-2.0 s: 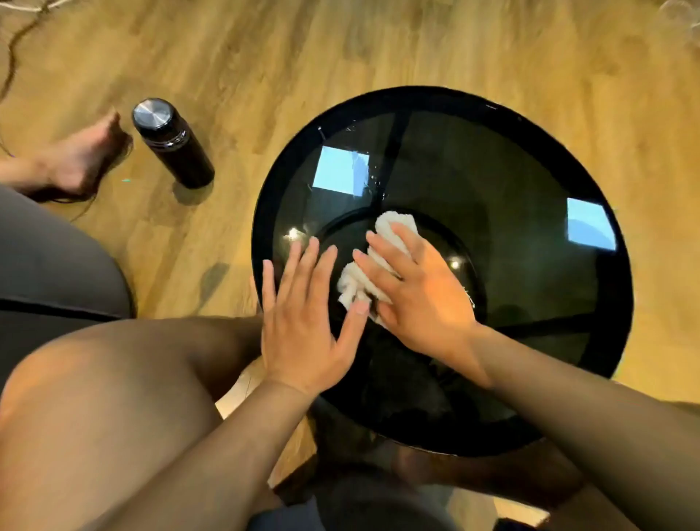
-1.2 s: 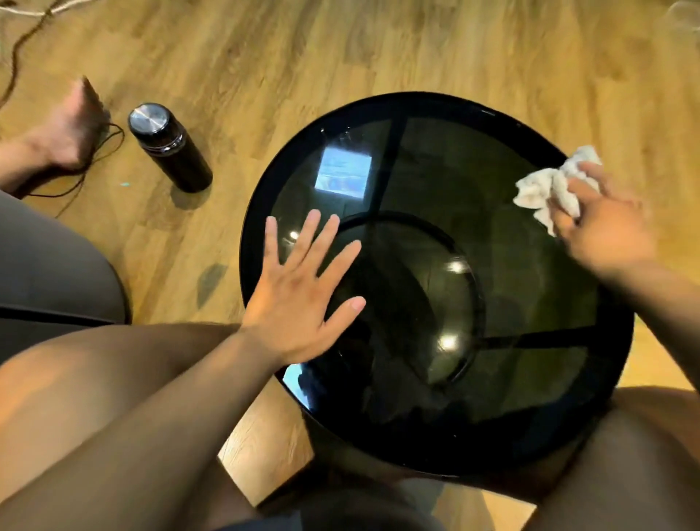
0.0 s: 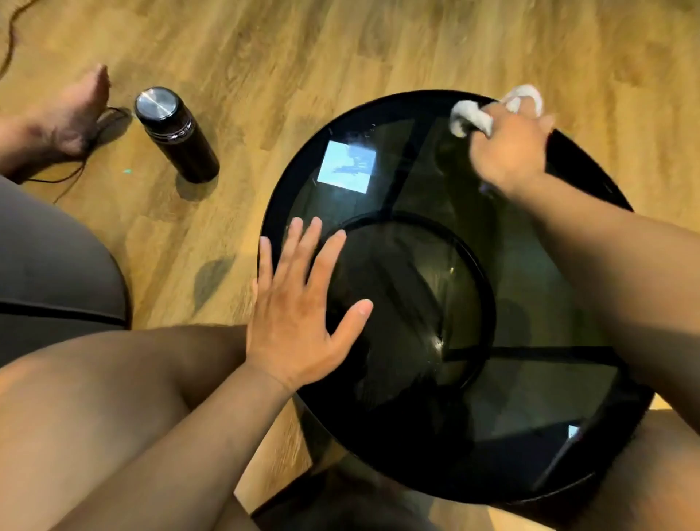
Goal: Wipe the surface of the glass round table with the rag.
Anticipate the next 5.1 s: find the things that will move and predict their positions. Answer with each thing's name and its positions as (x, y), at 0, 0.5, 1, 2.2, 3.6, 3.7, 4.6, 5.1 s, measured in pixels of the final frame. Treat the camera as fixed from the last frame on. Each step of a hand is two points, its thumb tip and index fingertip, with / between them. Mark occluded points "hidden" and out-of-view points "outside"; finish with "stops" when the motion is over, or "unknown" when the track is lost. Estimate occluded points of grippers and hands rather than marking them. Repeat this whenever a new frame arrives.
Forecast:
white rag: (490, 114) (320, 177) (443, 113) (295, 218) (556, 136) (475, 173) (501, 184) (506, 219)
left hand: (363, 294)/(336, 232) (365, 288)/(327, 222) (355, 284)/(322, 219) (341, 278)/(311, 221) (335, 276)/(311, 228) (335, 276)/(313, 227) (333, 273)/(310, 226) (323, 276)/(303, 229)
right hand: (471, 134)/(465, 129) (330, 206)/(310, 188) (405, 143)/(421, 139) (318, 273)/(324, 265) (536, 162)/(534, 161) (478, 199)/(474, 199) (488, 217)/(483, 217) (523, 251)/(513, 224)

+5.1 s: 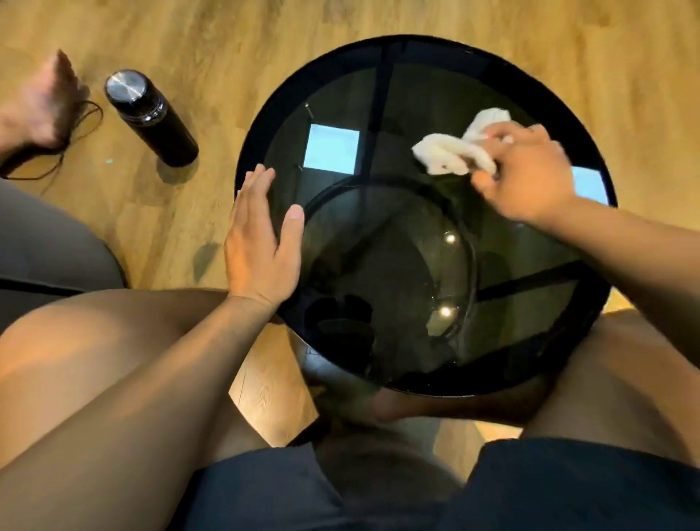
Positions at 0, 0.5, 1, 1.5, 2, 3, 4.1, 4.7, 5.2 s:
white rag: (462, 148) (373, 204) (508, 157) (313, 278) (503, 190) (303, 305) (318, 332) (557, 301) (305, 362)
left hand: (291, 209)/(269, 172) (296, 205)/(273, 170) (294, 205)/(270, 173) (291, 203)/(272, 172) (291, 202)/(273, 172) (287, 199)/(273, 175) (296, 201)/(277, 175) (322, 231)/(294, 193) (295, 216)/(281, 185)
right hand: (478, 175)/(471, 153) (351, 243)/(378, 249) (510, 162)/(529, 142) (309, 323)/(312, 305) (500, 188)/(511, 182) (298, 331)/(296, 314) (337, 368)/(332, 316) (551, 278)/(559, 268) (297, 287)/(306, 305)

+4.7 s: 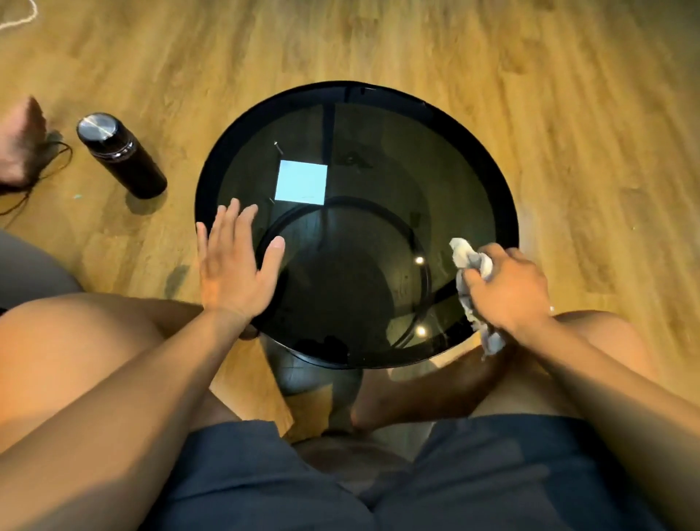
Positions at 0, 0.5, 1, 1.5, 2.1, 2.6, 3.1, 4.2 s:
white rag: (474, 287) (260, 347) (365, 290) (242, 253) (202, 199) (306, 319) (224, 174) (467, 251)
left hand: (272, 238)/(249, 209) (246, 224)/(236, 201) (202, 207)/(188, 194) (185, 214)/(174, 212) (183, 199)/(185, 200) (158, 206)/(171, 206) (180, 198)/(179, 194) (269, 235)/(249, 206)
right hand: (466, 268)/(474, 260) (250, 283)/(260, 299) (374, 326)/(376, 294) (233, 280)/(250, 265) (205, 227)/(221, 227) (313, 344)/(302, 315) (198, 145)/(202, 140) (462, 229)/(481, 228)

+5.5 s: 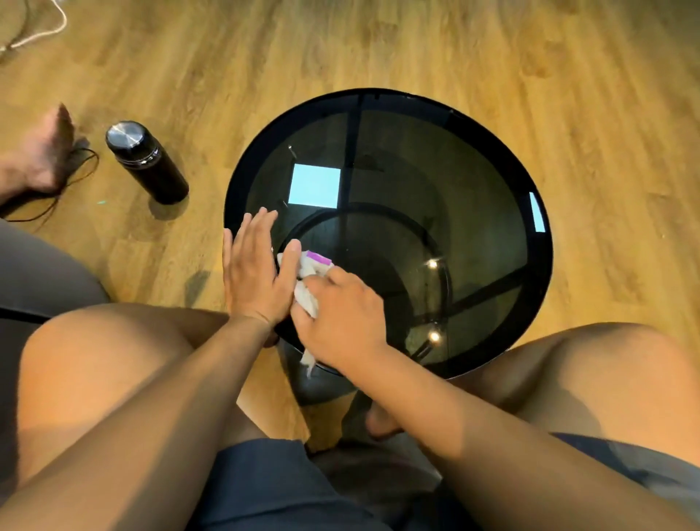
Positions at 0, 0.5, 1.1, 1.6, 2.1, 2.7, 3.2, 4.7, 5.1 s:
white rag: (307, 290) (518, 241) (415, 253) (312, 209) (502, 197) (283, 201) (447, 177) (485, 247) (331, 327)
left hand: (290, 240)/(271, 214) (287, 238)/(270, 215) (283, 239)/(268, 215) (274, 237)/(261, 213) (282, 239)/(266, 218) (287, 240)/(269, 228) (287, 241)/(273, 229) (287, 242)/(275, 230) (304, 257)/(278, 229)
right hand: (297, 297)/(311, 287) (500, 218)/(509, 216) (430, 243)/(425, 233) (293, 202)/(302, 203) (487, 174)/(499, 172) (288, 198)/(286, 194) (430, 136)/(444, 143) (477, 220)/(499, 225) (341, 361)/(342, 339)

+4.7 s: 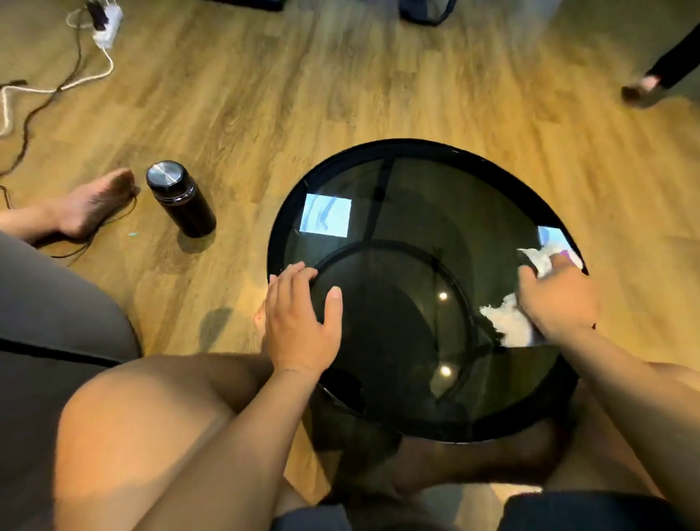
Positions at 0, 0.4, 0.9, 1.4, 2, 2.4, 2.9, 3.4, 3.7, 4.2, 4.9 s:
white rag: (525, 298) (376, 381) (535, 333) (357, 309) (331, 210) (394, 367) (355, 210) (360, 205) (458, 384) (398, 212) (453, 304)
left hand: (332, 291)/(316, 276) (347, 306)/(321, 276) (330, 292)/(299, 261) (318, 283)/(297, 259) (318, 282)/(299, 261) (319, 283)/(300, 264) (327, 287)/(307, 268) (326, 284)/(305, 265) (327, 286)/(306, 268) stops
right hand: (518, 271)/(537, 275) (389, 420)/(385, 393) (529, 324)/(541, 319) (328, 299)/(339, 293) (308, 164)/(323, 164) (391, 388)/(393, 364) (348, 197)/(356, 193) (360, 206)/(367, 201) (452, 383)/(455, 364) (386, 192)/(395, 188) (453, 300)/(453, 292)

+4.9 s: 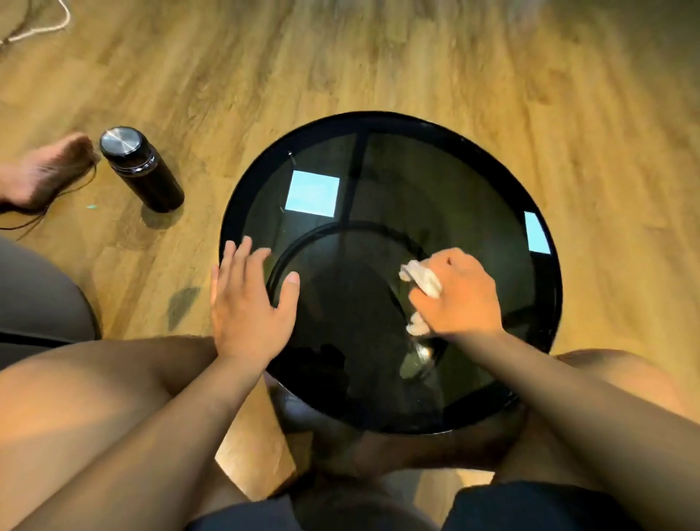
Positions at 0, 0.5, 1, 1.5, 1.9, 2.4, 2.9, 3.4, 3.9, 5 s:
white rag: (420, 290) (426, 253) (421, 134) (484, 235) (492, 335) (511, 187) (508, 286) (445, 344) (362, 352) (395, 361)
left hand: (289, 271)/(267, 249) (289, 273)/(269, 253) (284, 272)/(268, 255) (286, 270)/(268, 254) (285, 271)/(267, 254) (280, 272)/(266, 255) (283, 271)/(268, 255) (286, 269)/(270, 254) (284, 270)/(268, 255) (275, 266)/(269, 253)
right hand: (419, 286)/(421, 278) (418, 236)/(427, 229) (413, 125)/(426, 120) (478, 231)/(482, 222) (490, 330)/(499, 310) (502, 177)/(512, 167) (498, 283)/(514, 285) (439, 337)/(448, 324) (347, 363)/(357, 349) (383, 330)/(382, 307)

